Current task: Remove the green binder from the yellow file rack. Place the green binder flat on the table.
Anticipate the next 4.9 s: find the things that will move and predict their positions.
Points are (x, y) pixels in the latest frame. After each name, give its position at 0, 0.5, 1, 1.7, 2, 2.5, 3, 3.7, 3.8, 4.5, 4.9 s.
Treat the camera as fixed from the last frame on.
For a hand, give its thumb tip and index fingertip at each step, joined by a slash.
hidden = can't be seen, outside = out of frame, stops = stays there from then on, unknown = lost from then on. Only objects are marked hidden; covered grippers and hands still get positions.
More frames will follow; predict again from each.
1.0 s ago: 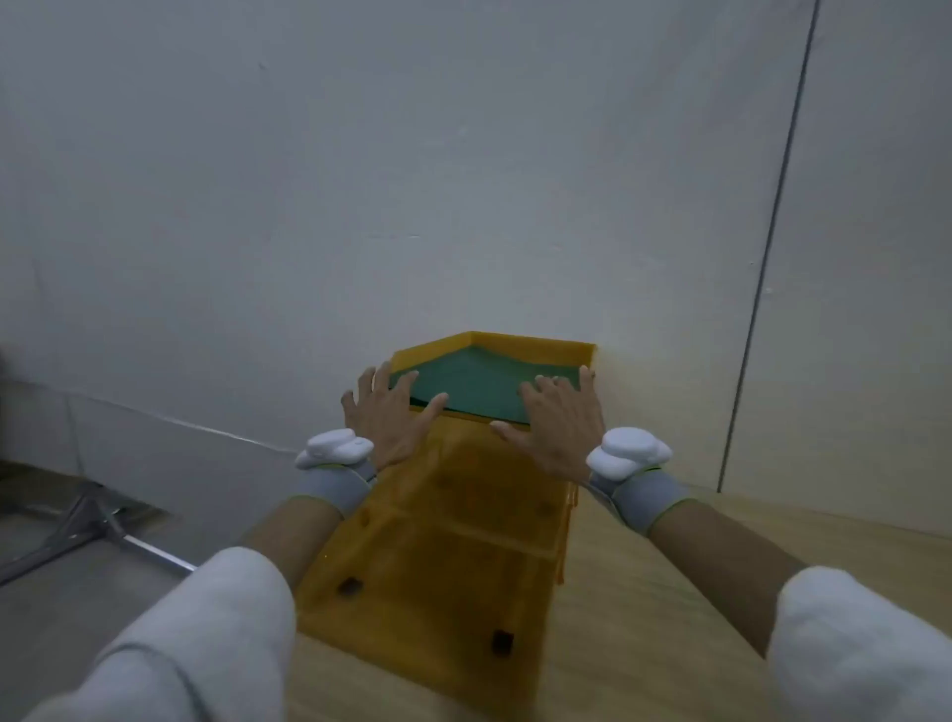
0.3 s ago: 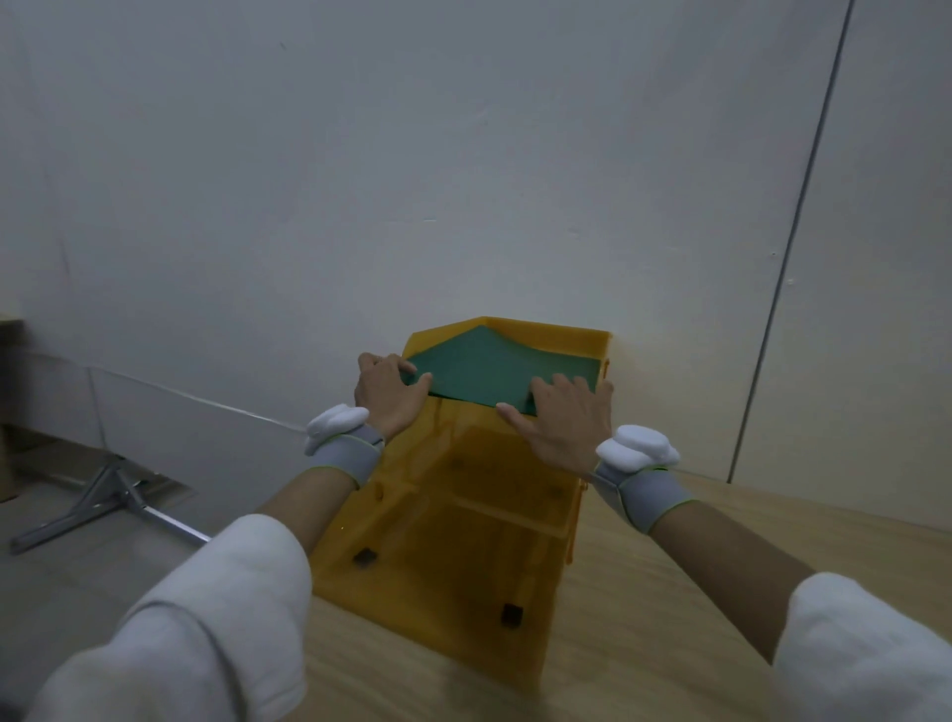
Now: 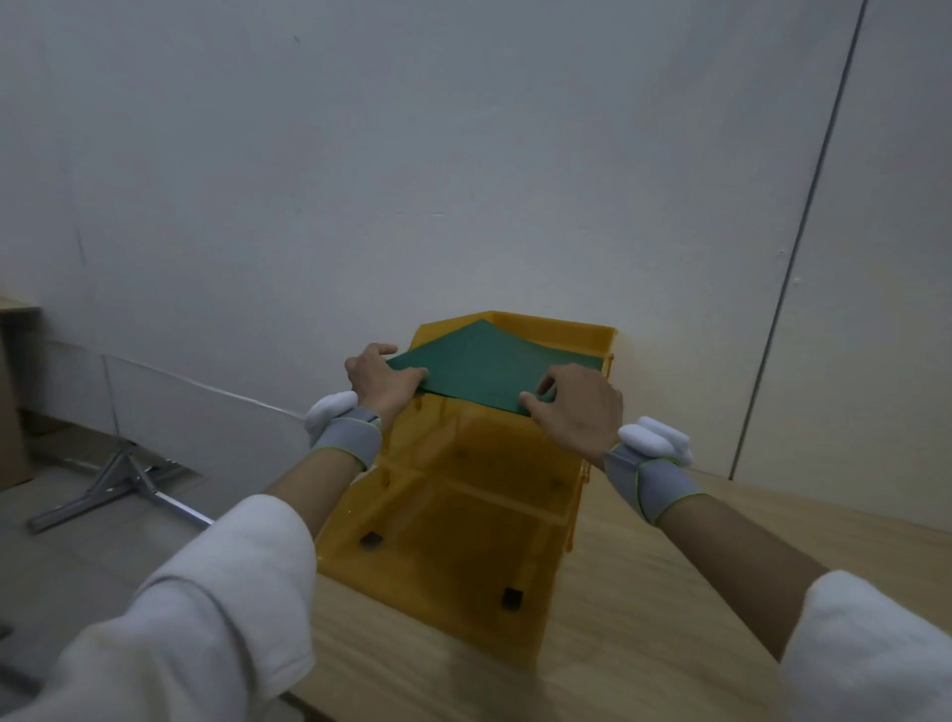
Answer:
green binder: (491, 368) (483, 382) (476, 396) (464, 411) (460, 417) (455, 424) (455, 441) (460, 460) (496, 464) (563, 459) (642, 464)
left hand: (425, 371)/(393, 350) (407, 381)/(384, 359) (390, 394)/(383, 366) (360, 420)/(380, 384) (356, 434)/(382, 390) (385, 415)/(391, 396) (399, 406)/(393, 387) (395, 430)/(392, 387) (426, 430)/(422, 386) (494, 421)/(474, 365) (572, 421)/(547, 364)
right hand: (519, 388)/(538, 395) (536, 395)/(554, 390) (536, 403)/(579, 385) (542, 398)/(595, 400) (544, 411)/(591, 404) (543, 422)/(565, 413) (542, 433)/(588, 408) (567, 441)/(592, 396) (599, 440)/(625, 398) (675, 443)/(693, 404) (763, 451)/(784, 421)

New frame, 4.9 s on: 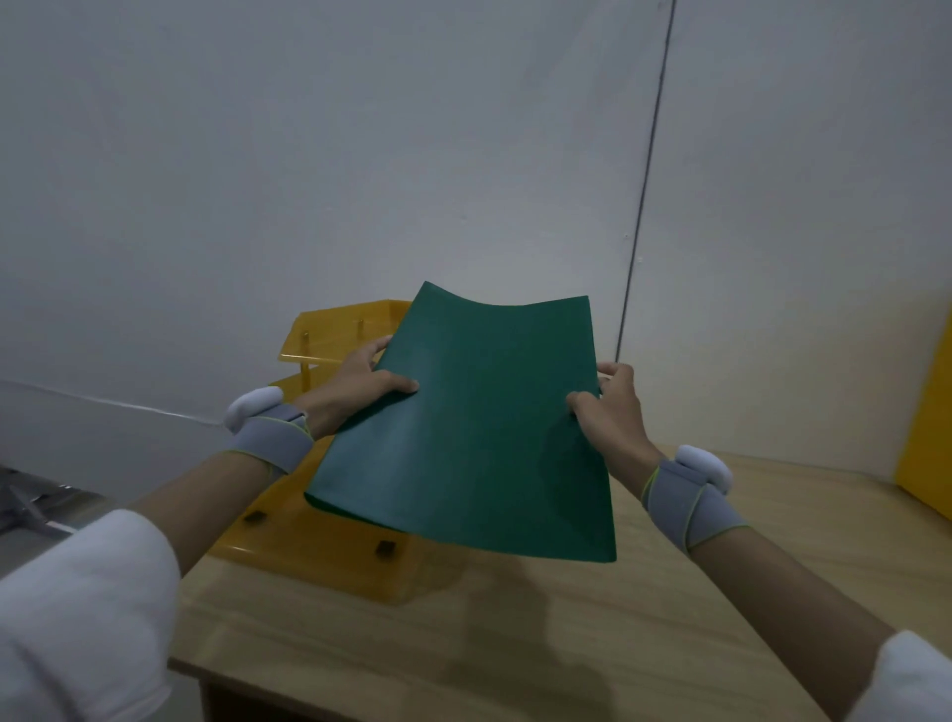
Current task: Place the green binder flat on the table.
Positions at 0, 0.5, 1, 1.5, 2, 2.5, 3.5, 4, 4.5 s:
green binder: (483, 417) (572, 416) (649, 429) (729, 456) (780, 486) (830, 518) (847, 547) (855, 544) (859, 537)
left hand: (422, 386)/(406, 339) (511, 385)/(486, 338) (592, 395)/(571, 352) (668, 419)/(647, 377) (725, 448)/(695, 411) (760, 488)/(719, 440) (784, 512)/(752, 489) (789, 507)/(772, 501) (801, 511)/(784, 502)
right hand: (577, 396)/(594, 371) (670, 407)/(682, 377) (755, 428)/(763, 399) (837, 461)/(847, 430) (887, 493)/(898, 461) (939, 527)/(939, 500) (951, 558)/outside (938, 547)/outside (927, 537)/(946, 532)

